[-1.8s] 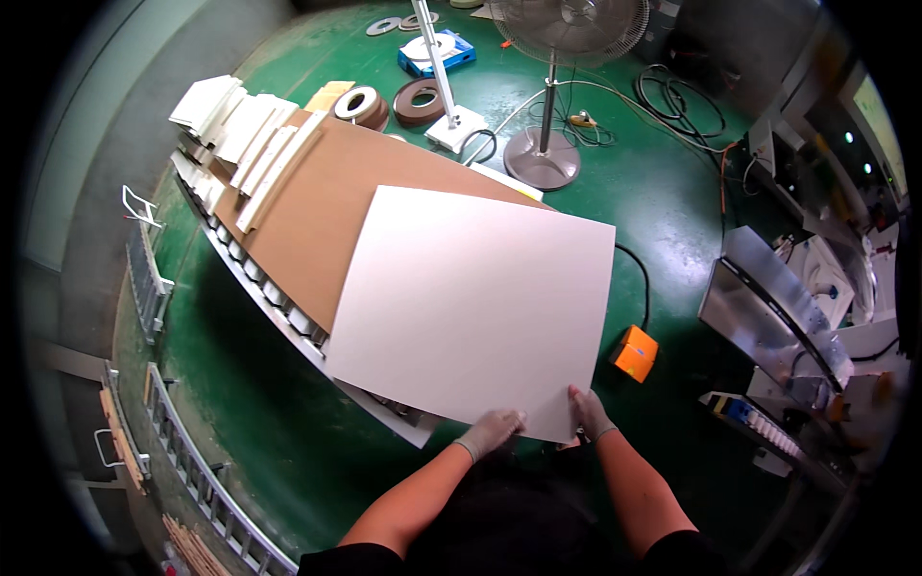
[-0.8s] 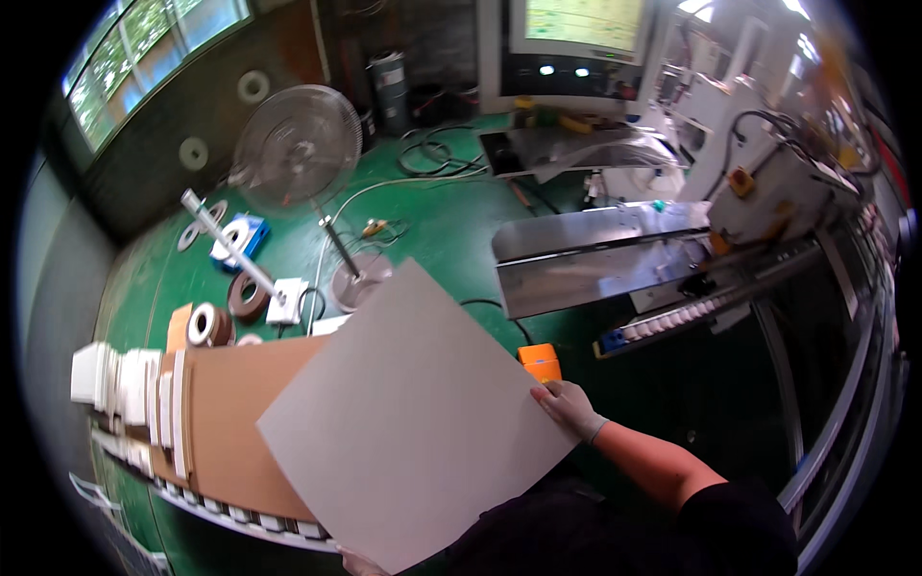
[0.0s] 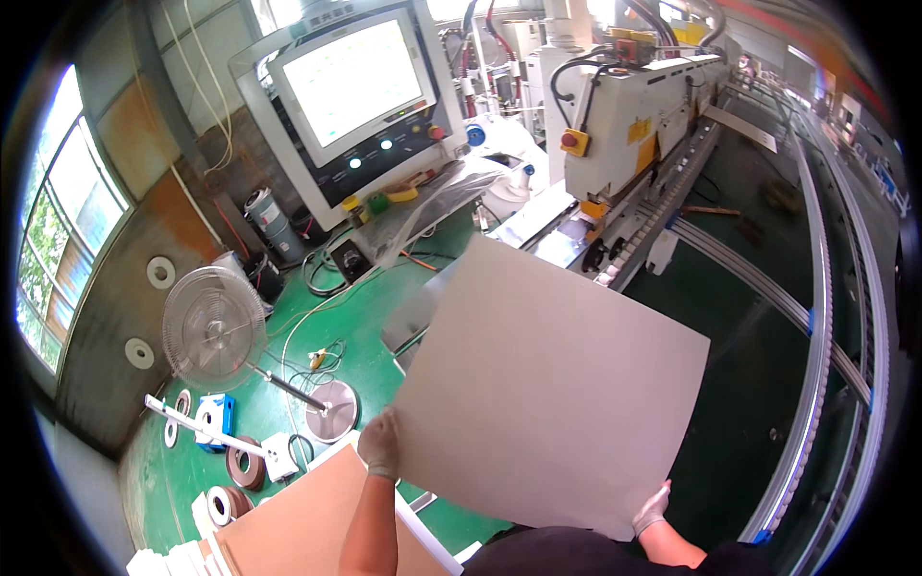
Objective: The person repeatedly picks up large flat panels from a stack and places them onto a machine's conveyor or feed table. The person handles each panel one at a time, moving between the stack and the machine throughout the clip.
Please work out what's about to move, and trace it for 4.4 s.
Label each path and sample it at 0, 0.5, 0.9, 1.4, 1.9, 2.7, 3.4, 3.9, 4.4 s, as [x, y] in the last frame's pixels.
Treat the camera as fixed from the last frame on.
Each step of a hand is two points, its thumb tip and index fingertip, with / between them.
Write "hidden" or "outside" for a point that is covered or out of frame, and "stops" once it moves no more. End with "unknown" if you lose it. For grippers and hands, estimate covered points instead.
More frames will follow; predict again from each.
large white square panel: [547, 382] [590, 365] [601, 340] [595, 290] [608, 260] [655, 242] [699, 183] [699, 183] hidden
left hand: [386, 407]/[389, 422] [450, 335]/[441, 351] [456, 346]/[440, 328] [444, 340]/[429, 320] [451, 341]/[429, 319] [451, 332]/[427, 313] [449, 367]/[427, 356] [495, 524]/[496, 530] [485, 566]/[488, 569]
right hand: [668, 474]/[645, 463] [659, 488]/[638, 475] [680, 467]/[655, 465] [675, 448]/[656, 456] [707, 398]/[690, 409] [734, 343]/[724, 344] [592, 412]/[596, 421] [636, 413]/[642, 418] [524, 443]/[533, 443]

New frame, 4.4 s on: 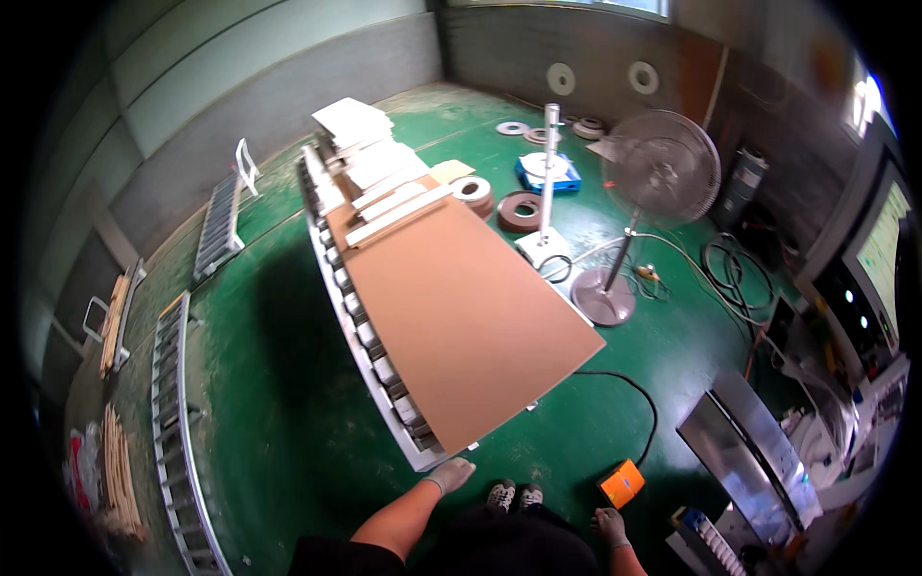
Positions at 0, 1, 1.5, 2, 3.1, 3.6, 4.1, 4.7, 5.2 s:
long narrow white board: [399, 215] [399, 215] [399, 215] [399, 215] [399, 215] [429, 254] [477, 337] [493, 362] [479, 345]
stack of short white boards: [386, 196] [386, 196] [386, 196] [386, 196] [395, 198] [413, 235] [461, 322] [481, 352] [468, 333]
left hand: [472, 470]/[465, 469] [329, 534]/[337, 539] [344, 523]/[341, 525] [285, 375]/[288, 382] [394, 203]/[398, 203] [408, 239]/[414, 235] [448, 322]/[455, 302] [405, 314]/[406, 318] [374, 227]/[378, 232]
right hand: [598, 510]/[595, 517] [493, 425]/[500, 421] [448, 426]/[469, 429] [471, 427]/[481, 442] [384, 305]/[390, 322] [398, 293]/[409, 312] [437, 356]/[466, 384] [452, 379]/[473, 389] [386, 265]/[405, 255]

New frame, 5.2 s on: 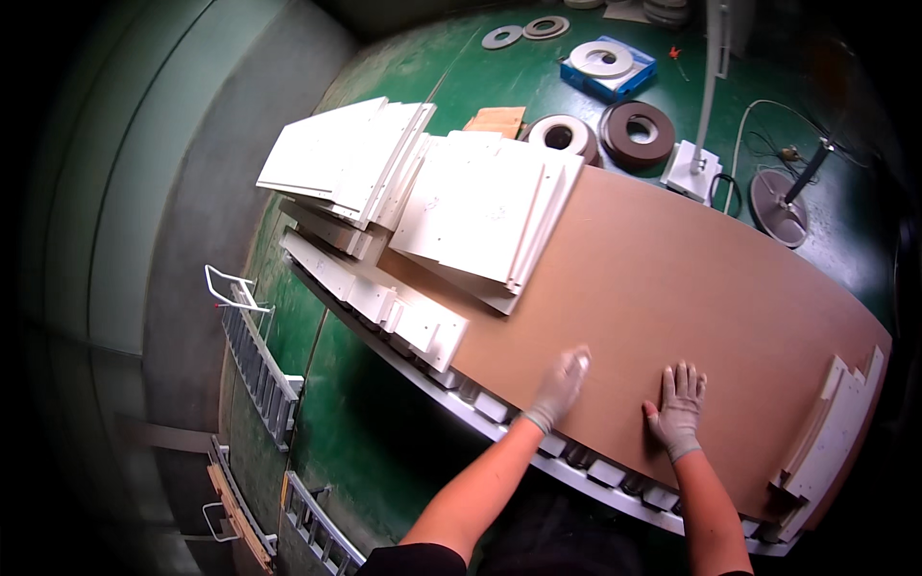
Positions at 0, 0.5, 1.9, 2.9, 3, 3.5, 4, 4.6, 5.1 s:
long narrow white board: [857, 425] [857, 425] [857, 425] [857, 425] [857, 425] [857, 425] [857, 425] [857, 425] [839, 446]
stack of wide white panels: [483, 209] [486, 224] [503, 233] [559, 236] [575, 244] [699, 341] [734, 396] [744, 412] [800, 414]
left hand: [583, 358]/[586, 355] [434, 220]/[413, 208] [451, 183]/[435, 195] [477, 208]/[487, 217] [495, 220]/[498, 227] [620, 309]/[602, 290] [671, 379]/[655, 358] [687, 423]/[676, 390] [786, 486]/[775, 475]
right hand: [651, 405]/[673, 370] [585, 341]/[603, 301] [587, 343]/[596, 310] [613, 324]/[643, 296] [628, 333]/[657, 309] [717, 441]/[741, 422] [726, 533]/[734, 522] outside outside

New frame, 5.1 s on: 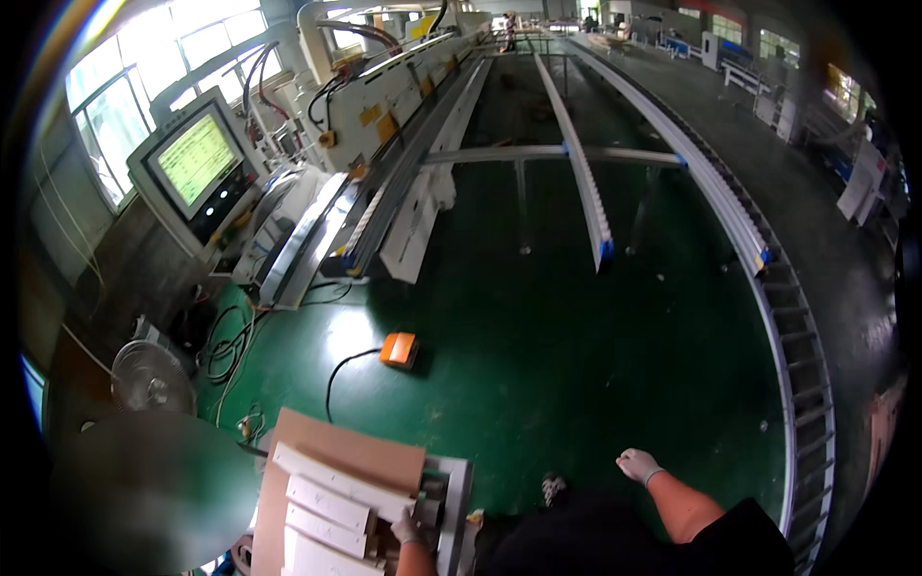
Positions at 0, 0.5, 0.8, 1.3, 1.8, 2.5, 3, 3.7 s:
long narrow white board: [346, 481] [342, 473] [339, 469] [335, 460] [331, 386] [374, 178] [373, 178] [368, 167]
left hand: [406, 506]/[409, 511] [401, 491]/[404, 510] [411, 506]/[404, 525] [426, 489]/[421, 512] [428, 427]/[414, 448] [351, 270]/[332, 254] [356, 206]/[348, 194] [369, 195]/[379, 196]
right hand: [615, 461]/[621, 462] [586, 414]/[593, 417] [528, 318]/[534, 321] [483, 304]/[485, 305] [437, 253]/[436, 258] [418, 177]/[413, 173] [449, 202]/[469, 208] [439, 181]/[454, 187]

